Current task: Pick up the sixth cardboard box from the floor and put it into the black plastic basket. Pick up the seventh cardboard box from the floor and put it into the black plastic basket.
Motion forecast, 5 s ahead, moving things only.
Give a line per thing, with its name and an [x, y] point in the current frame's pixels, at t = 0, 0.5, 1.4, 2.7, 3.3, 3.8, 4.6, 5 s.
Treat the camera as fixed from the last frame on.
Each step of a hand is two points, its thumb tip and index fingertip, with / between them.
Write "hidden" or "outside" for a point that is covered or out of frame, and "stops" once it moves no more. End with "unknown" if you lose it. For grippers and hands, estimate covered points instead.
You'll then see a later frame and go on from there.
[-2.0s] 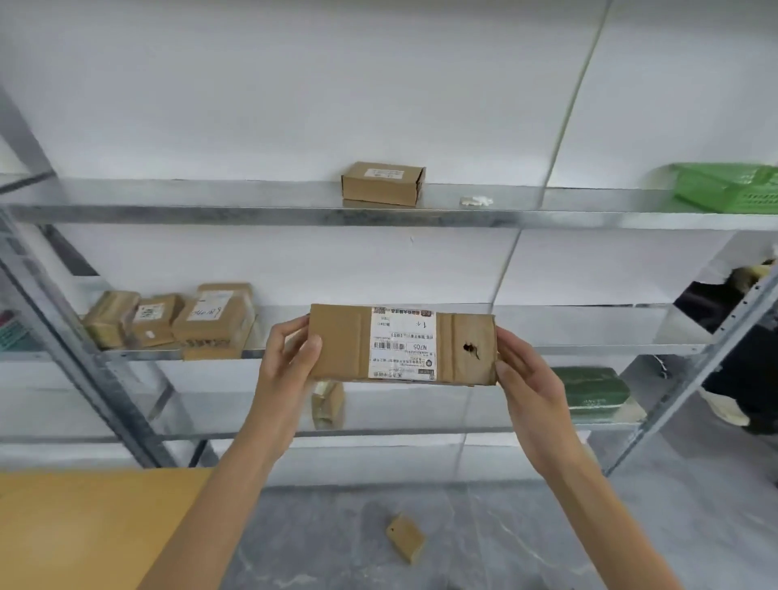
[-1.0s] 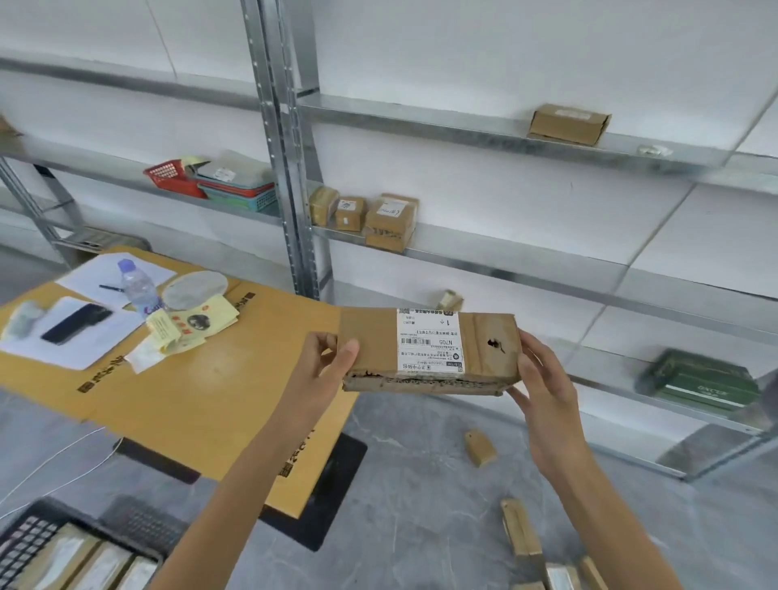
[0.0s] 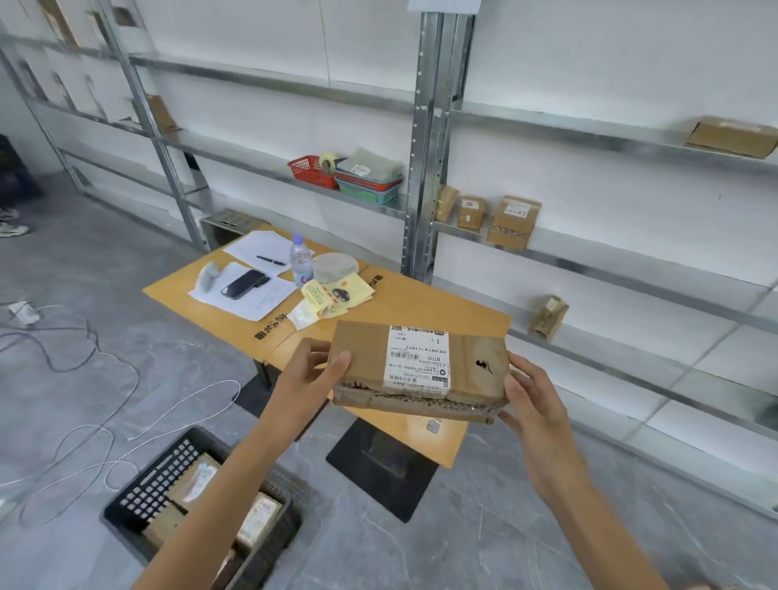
long cardboard box with a hole and white label: [419, 369] [149, 382] [100, 324] [198, 456] [143, 394] hidden hidden hidden
left hand: [346, 350]/[339, 346] [122, 364]/[135, 361] [78, 324]/[91, 317] [127, 445]/[136, 442] [149, 373]/[160, 373] [140, 215]/[154, 213] [376, 346]/[407, 342] [506, 410]/[538, 413]
right hand: [506, 377]/[502, 353] [274, 394]/[284, 368] [157, 348]/[186, 347] [209, 476]/[214, 483] [192, 385]/[191, 383] [178, 251]/[174, 244] outside/[505, 589] outside

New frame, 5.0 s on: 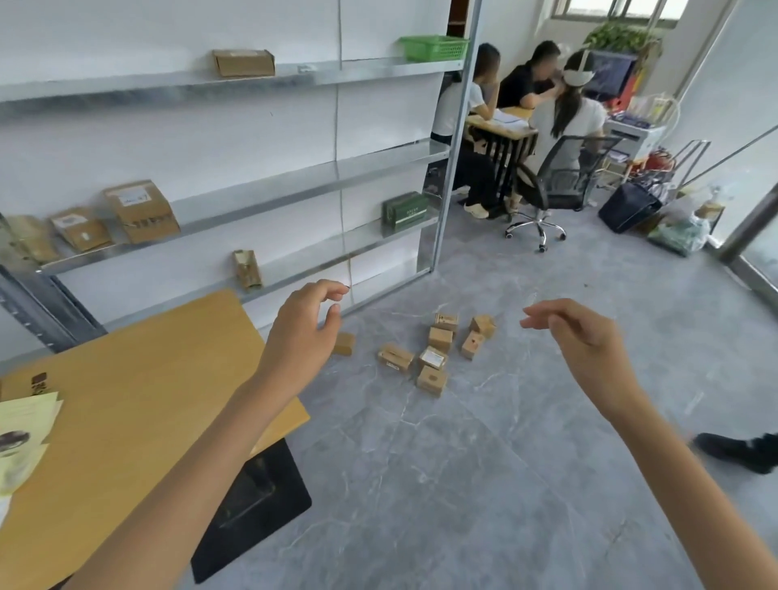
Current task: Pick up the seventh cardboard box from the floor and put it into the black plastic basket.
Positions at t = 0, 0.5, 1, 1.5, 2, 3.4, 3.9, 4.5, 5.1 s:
flat taped cardboard box with two white labels: [395, 358] [395, 358] [395, 358] [395, 358] [395, 358] [416, 142] [375, 122] [358, 147] [357, 184]
left hand: [335, 305]/[349, 288] [323, 252]/[335, 243] [346, 225]/[354, 222] [382, 223]/[387, 224] [372, 300]/[374, 301] [392, 142]/[392, 123] [347, 95]/[339, 104] [353, 140]/[319, 136] [337, 170]/[312, 187]
right hand: [551, 320]/[526, 315] [480, 279]/[460, 273] [452, 247]/[437, 242] [453, 242]/[443, 239] [417, 320]/[413, 316] [445, 144]/[443, 129] [405, 111]/[404, 91] [376, 137]/[370, 117] [395, 161]/[377, 152]

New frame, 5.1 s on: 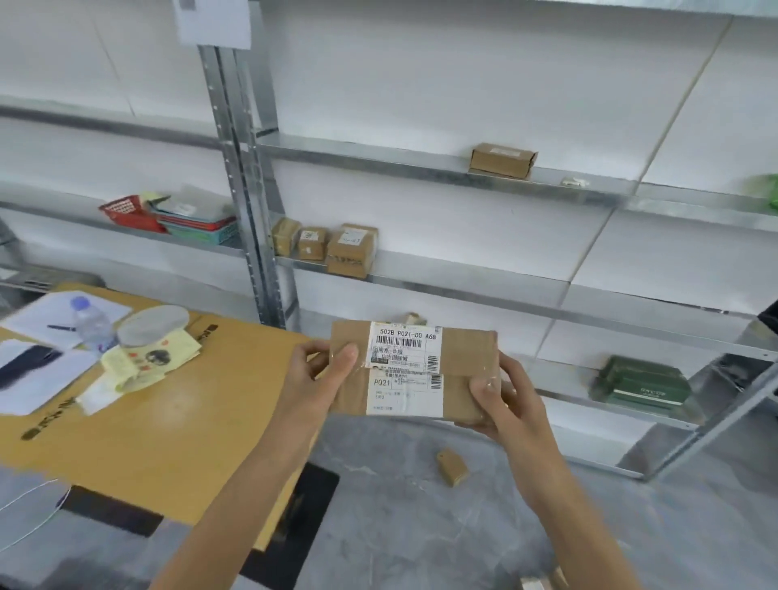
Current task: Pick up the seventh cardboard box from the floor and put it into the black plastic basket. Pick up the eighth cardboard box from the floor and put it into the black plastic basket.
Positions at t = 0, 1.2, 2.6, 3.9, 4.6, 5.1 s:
flat taped cardboard box with two white labels: [415, 371] outside outside outside outside hidden
left hand: [355, 350]/[342, 344] outside outside outside outside outside
right hand: [473, 384]/[474, 347] outside/[47, 489] outside outside outside outside

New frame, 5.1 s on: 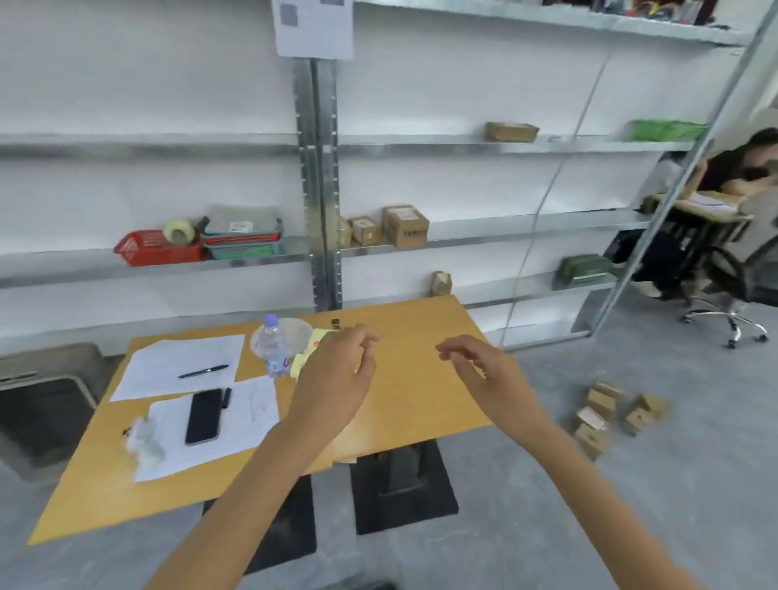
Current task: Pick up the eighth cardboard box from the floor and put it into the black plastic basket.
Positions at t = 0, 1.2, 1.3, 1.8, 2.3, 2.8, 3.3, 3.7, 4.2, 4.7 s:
small cardboard box with barcode and marker-scrawled label: [592, 442] [592, 442] [592, 442] [592, 442] [592, 442] [592, 442] [609, 424] [667, 324] [707, 202] [671, 197]
left hand: [370, 345]/[384, 335] [742, 336]/[745, 330] [733, 326]/[738, 320] [689, 303]/[692, 303] [666, 327]/[666, 329] [596, 408]/[592, 407] [597, 412]/[598, 413] [647, 313]/[644, 311] [688, 199]/[693, 193] [663, 182]/[654, 185]
right hand: [452, 354]/[435, 353] outside outside outside [740, 366]/[729, 364] [638, 434]/[633, 436] [631, 428]/[624, 426] [701, 325]/[693, 321] [746, 206]/[739, 194] [716, 176]/[699, 191]

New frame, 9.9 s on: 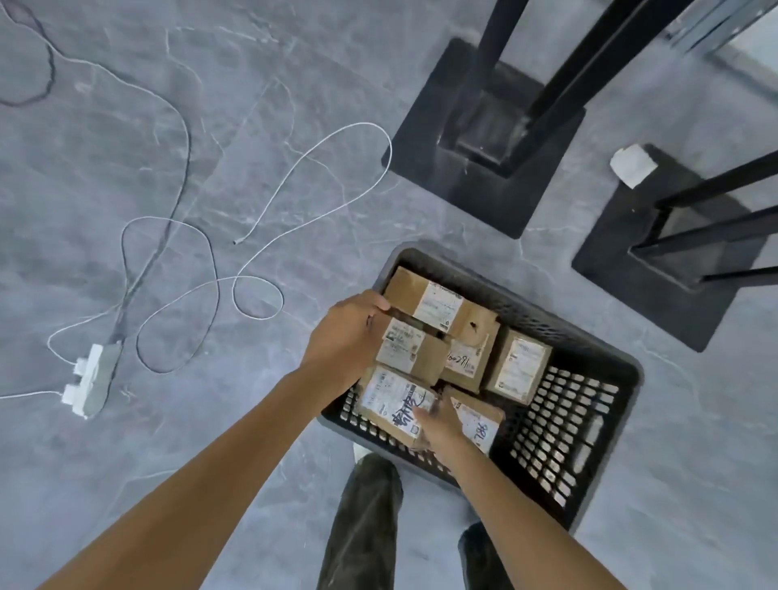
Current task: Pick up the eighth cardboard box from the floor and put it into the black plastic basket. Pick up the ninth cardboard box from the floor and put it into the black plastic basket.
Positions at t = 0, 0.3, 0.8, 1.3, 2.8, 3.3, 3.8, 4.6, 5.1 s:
small cardboard box with barcode and marker-scrawled label: [396, 404] [383, 388] [459, 473] hidden hidden hidden hidden hidden hidden
left hand: [374, 311]/[389, 306] [365, 333]/[382, 330] [539, 215]/[560, 215] unknown
right hand: [418, 410]/[437, 397] [387, 414]/[398, 393] [553, 299]/[527, 285] unknown

